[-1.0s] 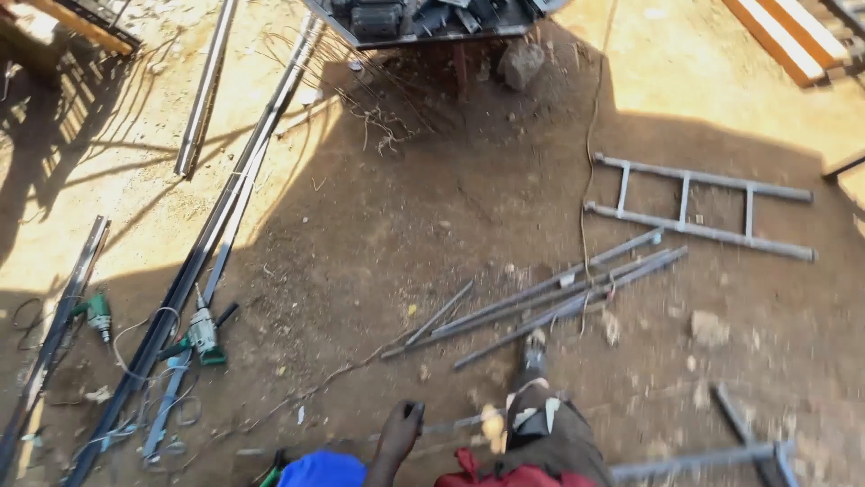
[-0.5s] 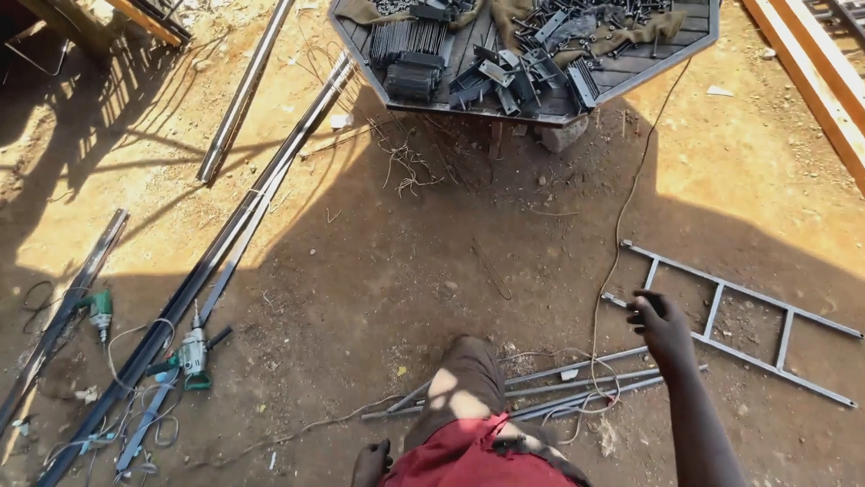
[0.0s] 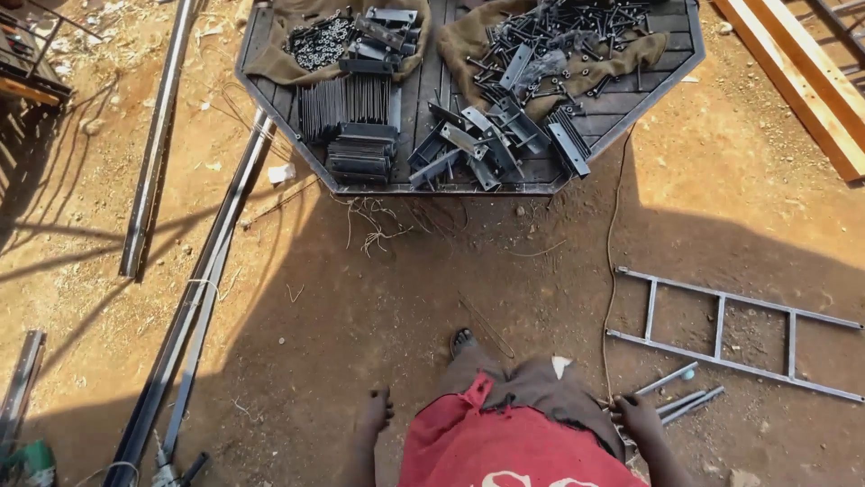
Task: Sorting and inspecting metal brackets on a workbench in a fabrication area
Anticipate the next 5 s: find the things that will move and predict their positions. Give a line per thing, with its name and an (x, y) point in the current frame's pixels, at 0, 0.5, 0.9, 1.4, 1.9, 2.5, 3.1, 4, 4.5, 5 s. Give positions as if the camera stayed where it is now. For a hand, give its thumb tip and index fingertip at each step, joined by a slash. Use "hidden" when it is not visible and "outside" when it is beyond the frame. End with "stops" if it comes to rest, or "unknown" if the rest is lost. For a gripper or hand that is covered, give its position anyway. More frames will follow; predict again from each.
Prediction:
flat metal plate with two holes: (569, 149) (569, 149) (569, 149) (518, 162) (556, 224) (582, 192) (658, 225) (723, 207) (742, 214) (738, 213)
small bunch of steel bolts: hidden hidden hidden hidden hidden (595, 79) (595, 79) (599, 77) (638, 67) (632, 74)
left hand: (385, 384)/(388, 393) (386, 250)/(391, 259) (460, 257)/(465, 263) (568, 87)/(548, 98) (579, 144)/(572, 166) (591, 104)/(587, 121) (666, 148)/(665, 163) (743, 126)/(744, 140) (764, 139)/(761, 151) (760, 140)/(758, 151)
right hand: (613, 393)/(607, 400) (579, 177)/(596, 177) (568, 144)/(579, 143) (598, 122)/(583, 122) (597, 85)/(595, 89) (553, 62)/(559, 66) (608, 71)/(599, 66) (616, 73)/(609, 75) (651, 64)/(638, 63) (648, 71)/(632, 70)

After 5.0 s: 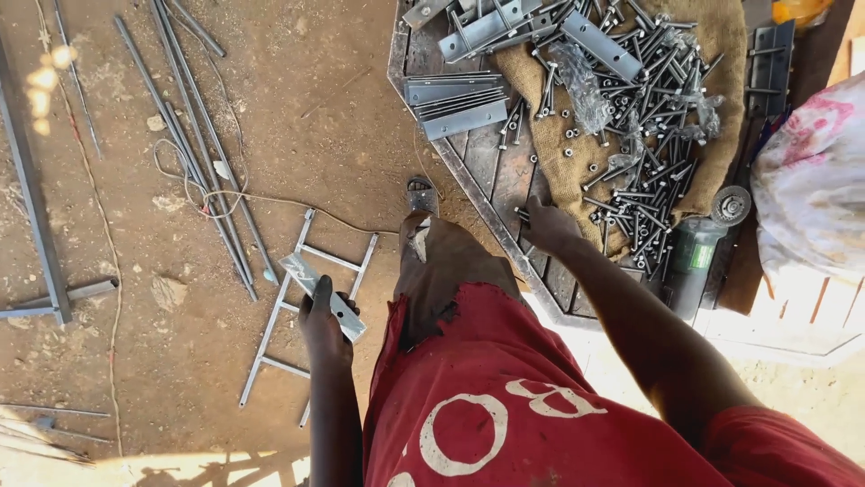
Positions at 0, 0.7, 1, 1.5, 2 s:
flat metal plate with two holes: (323, 296) (372, 238) (500, 116) (530, 87) (557, 106)
small bunch of steel bolts: (524, 215) (716, 89) (635, 68) (606, 60) (632, 42)
left hand: (326, 278)/(327, 284) (343, 229)/(387, 217) (484, 122)/(485, 99) (534, 82)/(517, 84) (560, 92)/(537, 99)
right hand: (519, 231)/(530, 215) (714, 62)/(721, 90) (620, 59)/(626, 69) (598, 69)/(606, 65) (621, 53)/(628, 51)

